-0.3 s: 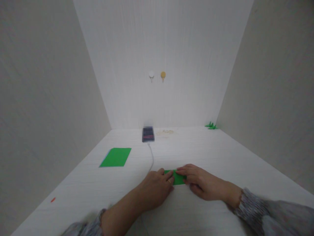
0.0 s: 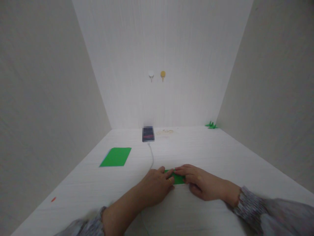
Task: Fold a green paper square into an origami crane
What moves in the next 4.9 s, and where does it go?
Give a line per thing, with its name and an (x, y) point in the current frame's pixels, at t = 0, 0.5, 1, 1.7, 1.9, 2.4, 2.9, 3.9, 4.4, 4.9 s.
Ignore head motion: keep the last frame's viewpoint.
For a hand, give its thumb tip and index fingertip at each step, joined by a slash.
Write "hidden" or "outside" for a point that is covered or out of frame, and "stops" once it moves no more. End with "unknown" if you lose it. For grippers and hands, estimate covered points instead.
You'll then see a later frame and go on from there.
folded green origami paper: (175, 177) (176, 177) (176, 178) (175, 178) (175, 178) (172, 180) (172, 181) (164, 161) (167, 166) (165, 162)
left hand: (173, 188)/(173, 182) (173, 188)/(174, 183) (173, 188)/(174, 184) (174, 193)/(175, 185) (174, 193)/(175, 184) (162, 187)/(161, 179) (165, 181)/(165, 173) (159, 156)/(159, 158) (160, 160)/(160, 158) (160, 157)/(160, 158)
right hand: (193, 187)/(184, 189) (194, 187)/(186, 188) (189, 184)/(182, 183) unknown

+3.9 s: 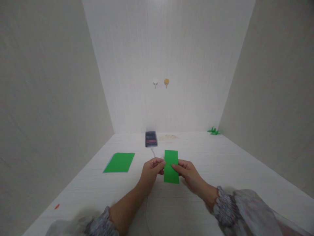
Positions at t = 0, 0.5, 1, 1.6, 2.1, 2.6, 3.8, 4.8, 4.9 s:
folded green origami paper: (171, 167) (174, 172) (172, 168) (174, 163) (174, 165) (174, 168) (174, 168) (172, 173) (172, 173)
left hand: (166, 162)/(166, 164) (168, 166)/(167, 164) (167, 163)/(167, 164) (170, 166)/(169, 163) (167, 164)/(168, 163) (170, 167)/(168, 165) (167, 164)/(168, 165) (169, 168)/(167, 172) (168, 167)/(167, 171)
right hand: (173, 165)/(168, 166) (175, 167)/(170, 164) (176, 167)/(169, 164) (179, 163)/(171, 159) (180, 166)/(175, 155) (175, 164)/(175, 166) (177, 162)/(175, 166) (172, 166)/(172, 171) (173, 165)/(172, 171)

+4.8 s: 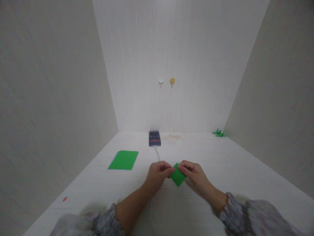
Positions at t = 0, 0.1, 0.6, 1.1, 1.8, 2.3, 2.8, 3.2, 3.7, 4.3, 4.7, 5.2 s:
folded green origami paper: (178, 174) (178, 175) (179, 183) (169, 172) (179, 177) (179, 177) (172, 179) (175, 177) (176, 175) (176, 178) stops
left hand: (175, 168)/(173, 172) (174, 167)/(172, 172) (178, 171)/(175, 174) (167, 162)/(164, 166) (174, 168)/(176, 169) (174, 169)/(177, 168) (170, 168)/(173, 169) (172, 169)/(174, 170) (174, 168)/(175, 170) (174, 169)/(176, 174) (172, 169)/(171, 177) (172, 169)/(170, 176)
right hand: (178, 167)/(177, 172) (179, 166)/(178, 172) (177, 173)/(179, 179) (183, 164)/(183, 170) (180, 167)/(179, 173) (180, 167)/(179, 173) (179, 169)/(175, 168) (179, 174)/(175, 168) (180, 168)/(178, 170) (180, 171)/(176, 170) (181, 173)/(176, 172) (181, 175)/(177, 176)

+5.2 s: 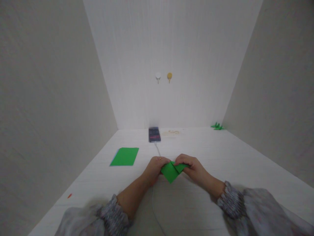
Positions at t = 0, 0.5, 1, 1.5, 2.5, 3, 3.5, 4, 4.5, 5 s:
right hand: (179, 166)/(175, 167) (179, 165)/(173, 163) (175, 166)/(175, 169) (176, 165)/(176, 167) (175, 165)/(176, 166) (177, 161)/(175, 162) (179, 159)/(176, 164) (179, 157)/(178, 165) (182, 157)/(179, 159) (181, 160)/(177, 158)

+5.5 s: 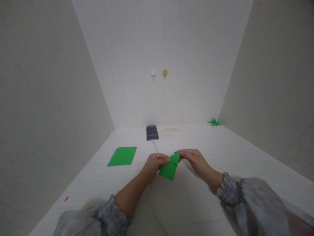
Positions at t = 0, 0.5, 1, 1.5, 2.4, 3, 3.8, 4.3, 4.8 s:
folded green origami paper: (170, 167) (173, 168) (174, 171) (171, 168) (177, 161) (174, 164) (171, 165) (172, 168) (172, 168)
left hand: (171, 160)/(171, 161) (174, 160)/(174, 161) (175, 161)/(173, 163) (171, 159)/(170, 161) (166, 153)/(165, 156) (172, 158)/(171, 158) (171, 157)/(170, 157) (174, 160)/(172, 159) (174, 160)/(172, 159)
right hand: (181, 152)/(176, 154) (175, 158)/(174, 160) (176, 159)/(176, 161) (180, 152)/(178, 153) (178, 152)/(177, 154) (180, 148)/(174, 149) (177, 151)/(173, 151) (174, 157)/(174, 159) (177, 152)/(174, 159)

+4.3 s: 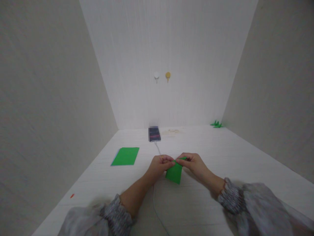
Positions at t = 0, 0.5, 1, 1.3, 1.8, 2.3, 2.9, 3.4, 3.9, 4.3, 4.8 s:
folded green origami paper: (175, 171) (174, 172) (174, 171) (176, 170) (171, 163) (177, 160) (178, 167) (177, 166) (176, 169) (174, 166) (175, 165)
left hand: (176, 163)/(174, 162) (176, 164)/(174, 162) (176, 164)/(175, 163) (177, 163)/(175, 163) (172, 158)/(171, 158) (171, 152)/(173, 159) (177, 166)/(175, 161) (174, 159)/(171, 155) (172, 160)/(169, 155) (171, 158)/(166, 154) (171, 155)/(167, 153)
right hand: (177, 161)/(176, 163) (179, 155)/(176, 163) (179, 156)/(177, 162) (179, 159)/(178, 164) (181, 154)/(179, 154) (181, 161)/(176, 161) (178, 159)/(179, 156) (179, 161)/(174, 161) stops

